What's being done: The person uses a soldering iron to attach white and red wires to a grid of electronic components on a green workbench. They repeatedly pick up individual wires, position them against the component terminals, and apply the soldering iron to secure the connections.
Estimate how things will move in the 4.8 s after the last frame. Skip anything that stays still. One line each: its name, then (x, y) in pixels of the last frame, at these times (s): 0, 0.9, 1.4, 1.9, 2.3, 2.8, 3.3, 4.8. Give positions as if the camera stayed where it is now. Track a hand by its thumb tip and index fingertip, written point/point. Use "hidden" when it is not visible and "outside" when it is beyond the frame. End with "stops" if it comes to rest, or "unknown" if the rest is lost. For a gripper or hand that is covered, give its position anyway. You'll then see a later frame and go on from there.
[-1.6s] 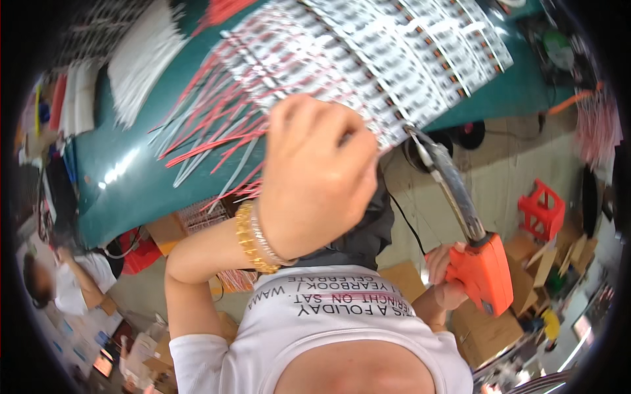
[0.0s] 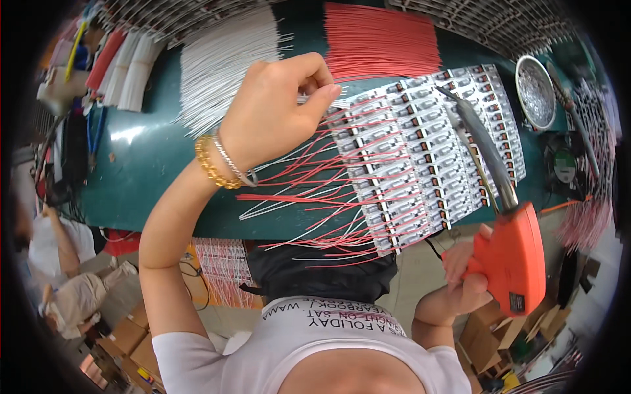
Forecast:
orange soldering gun: (513, 222) (478, 173) (485, 180) (482, 195) (486, 198) (497, 214) (483, 210) (472, 220)
small bunch of white wires: (330, 101) (278, 96) (276, 96) (282, 95) (283, 97) (284, 100) (283, 107) (289, 120)
left hand: (334, 91)/(324, 89) (374, 94)/(362, 92) (372, 93)/(363, 89) (375, 105)/(368, 102) (375, 106)/(368, 102) (378, 111)/(375, 106) (377, 117)/(373, 114) (384, 127)/(381, 125)
right hand: (481, 281)/(487, 222) (460, 238)/(465, 209) (466, 244)/(466, 202) (456, 256)/(464, 223) (458, 260)/(466, 223) (473, 271)/(468, 224) (460, 269)/(461, 224) (456, 279)/(455, 238)

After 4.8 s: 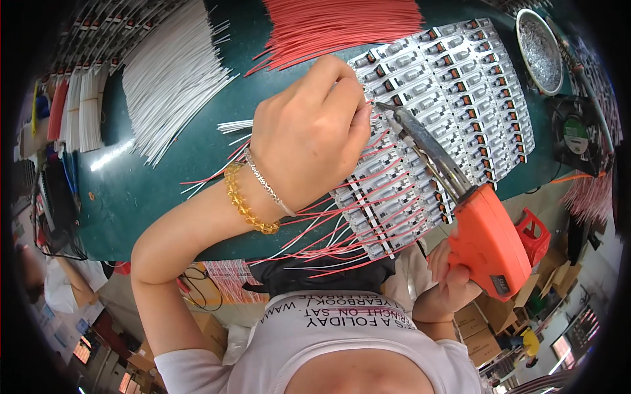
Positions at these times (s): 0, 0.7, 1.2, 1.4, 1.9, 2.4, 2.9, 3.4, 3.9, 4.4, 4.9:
orange soldering gun: (477, 204) (485, 215) (479, 221) (473, 219) (480, 224) (482, 235) (482, 238) (485, 235) (478, 245) (476, 247) (488, 256)
small bunch of white wires: (238, 126) (239, 126) (245, 140) (243, 138) (244, 138) (249, 158) (252, 152) (248, 151) (261, 171) (262, 170) hidden
left hand: (357, 108)/(351, 107) (357, 108)/(354, 107) (361, 122)/(358, 122) (360, 122)/(357, 123) (361, 122)/(359, 123) (366, 138)/(364, 137) (367, 138)/(365, 137) (363, 136)/(361, 131) (376, 146)/(370, 145) (381, 146)/(373, 148) (372, 152)/(372, 152)
right hand: (461, 279)/(458, 222) (461, 282)/(464, 221) (456, 288)/(460, 233) (438, 286)/(455, 238) (454, 291)/(453, 227) (454, 296)/(454, 236) (444, 300)/(447, 254) (460, 285)/(459, 238) (452, 299)/(457, 247) (439, 311)/(450, 258) (454, 310)/(460, 249)

